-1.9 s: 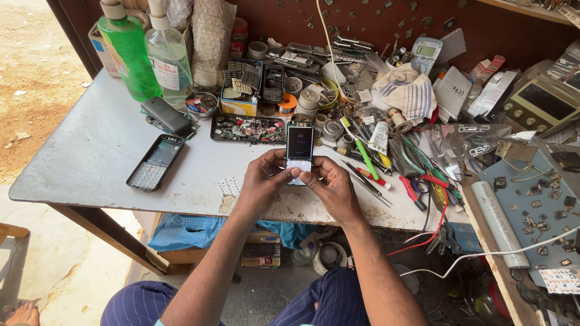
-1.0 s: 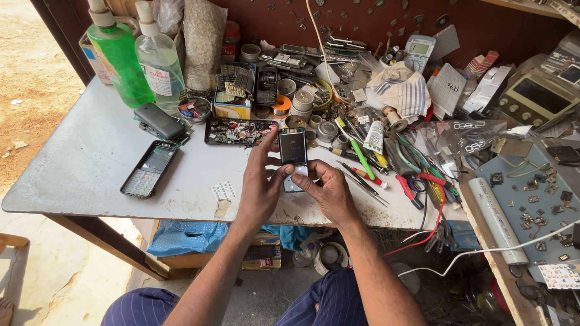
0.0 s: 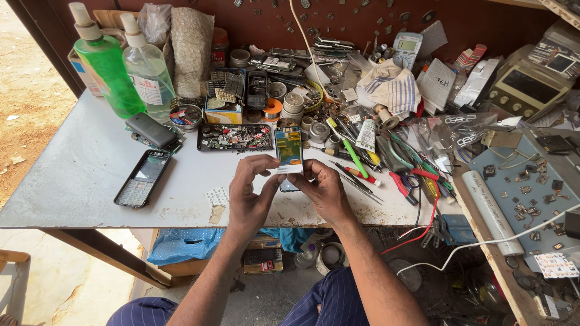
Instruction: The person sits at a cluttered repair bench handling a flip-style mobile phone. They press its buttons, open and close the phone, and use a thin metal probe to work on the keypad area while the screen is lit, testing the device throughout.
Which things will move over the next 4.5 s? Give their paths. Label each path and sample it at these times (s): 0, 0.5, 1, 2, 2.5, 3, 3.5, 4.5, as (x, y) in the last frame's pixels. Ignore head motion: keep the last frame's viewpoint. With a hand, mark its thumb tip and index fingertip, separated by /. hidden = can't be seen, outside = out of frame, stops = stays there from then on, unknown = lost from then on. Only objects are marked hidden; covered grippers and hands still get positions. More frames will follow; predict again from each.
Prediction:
caseless keypad mobile phone: (290, 159) (284, 163) (274, 176) (276, 177) (279, 182) (282, 187) stops
left hand: (283, 176)/(276, 162) (276, 196)/(246, 139) (273, 167)/(275, 157) (275, 170)/(276, 162) (281, 179)/(280, 163) (285, 184)/(283, 169) (284, 181)/(282, 166) (282, 175)/(285, 166)
right hand: (291, 179)/(290, 173) (289, 179)/(284, 173) (282, 191)/(277, 185) (283, 193)/(279, 190) (286, 197)/(283, 194) (290, 201)/(287, 198) stops

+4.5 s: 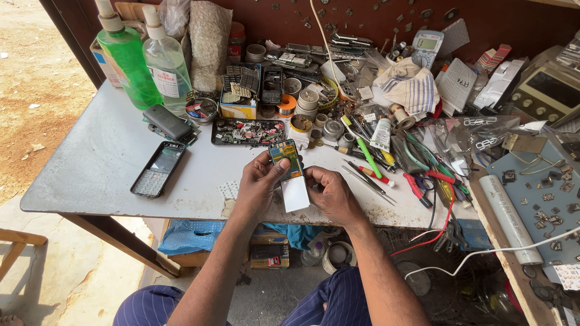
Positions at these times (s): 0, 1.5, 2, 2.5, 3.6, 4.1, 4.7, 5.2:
caseless keypad mobile phone: (289, 171) hidden hidden (294, 169) (284, 187) (284, 187) (291, 186) (291, 180)

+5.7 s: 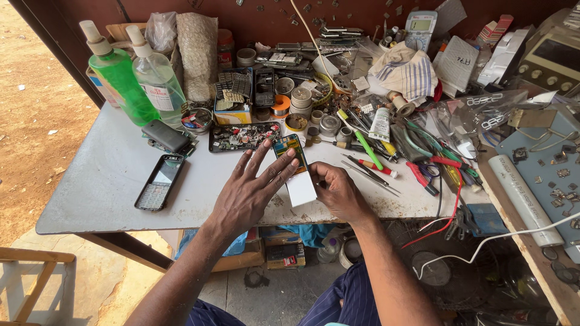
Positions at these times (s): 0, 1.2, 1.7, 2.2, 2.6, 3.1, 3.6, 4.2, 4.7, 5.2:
left hand: (260, 191)/(297, 161) (289, 174)/(286, 156) (278, 164)/(268, 132) (284, 164)/(294, 158) (286, 158)/(295, 154) (304, 181)/(294, 146) (302, 179)/(299, 154) (302, 180)/(300, 157) (307, 183)/(304, 160) (309, 180)/(307, 162)
right hand: (304, 181)/(299, 182) (302, 188)/(299, 182) (304, 186)/(299, 182) (302, 184)/(302, 176) (305, 174)/(305, 167) (309, 173)/(308, 168) (315, 167)/(315, 161) (312, 170)/(313, 160) (307, 178)/(315, 143) (309, 176)/(314, 145)

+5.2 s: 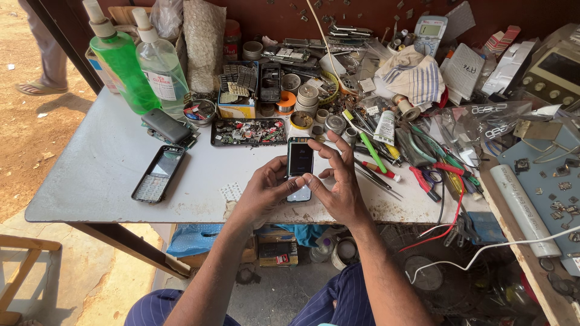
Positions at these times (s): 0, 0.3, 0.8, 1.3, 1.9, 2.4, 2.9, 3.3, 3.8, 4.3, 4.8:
caseless keypad mobile phone: (300, 169) (300, 170) (300, 171) (300, 171) (299, 170) (305, 177) (310, 181) (313, 182) (299, 172) (287, 163) (287, 163)
left hand: (304, 182)/(303, 163) (302, 179)/(302, 164) (301, 178)/(303, 163) (303, 178)/(303, 163) (301, 178)/(303, 163) (307, 185)/(310, 168) (308, 189)/(310, 171) (308, 192)/(312, 174) (300, 180)/(301, 164) (289, 170)/(288, 155) (287, 170)/(287, 155)
right hand: (305, 178)/(313, 145) (305, 179)/(312, 146) (307, 180)/(315, 146) (307, 179)/(315, 146) (308, 179)/(330, 136) (323, 165)/(354, 127) (327, 164)/(364, 125) (309, 172)/(355, 125) (352, 155)/(342, 157) (325, 159)/(320, 165) (334, 158)/(332, 158)

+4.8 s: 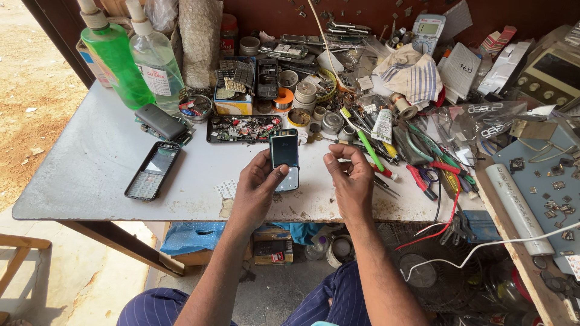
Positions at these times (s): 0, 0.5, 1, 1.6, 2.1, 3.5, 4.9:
right hand: (334, 156)/(331, 156) (319, 160)/(318, 164) (318, 160)/(317, 164) (316, 161)/(316, 164) (316, 161)/(316, 164) (261, 300)/(257, 296) (277, 300)/(269, 283)

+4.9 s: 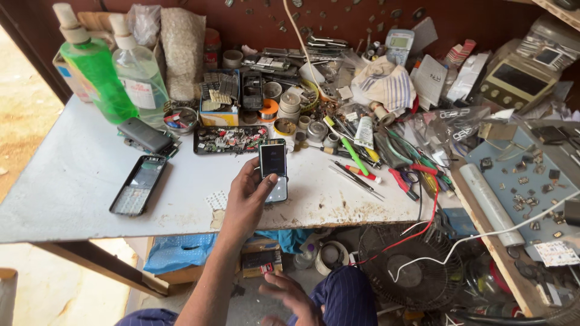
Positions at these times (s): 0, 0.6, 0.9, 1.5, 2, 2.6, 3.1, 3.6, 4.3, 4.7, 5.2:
thin silver metal tweezers: (356, 183) (356, 183) (356, 183) (356, 183) (356, 183) (356, 183) (356, 183) (356, 183) (367, 183) (380, 161) (351, 158)
right hand: (272, 309)/(262, 293) (343, 285)/(338, 252) (329, 287)/(329, 274) (315, 291)/(322, 278) (337, 260)/(328, 262) (327, 263)/(349, 251) (324, 284)/(347, 259) (355, 252)/(360, 247) (370, 176)/(367, 166) (377, 162)/(377, 154) (344, 159)/(347, 150)

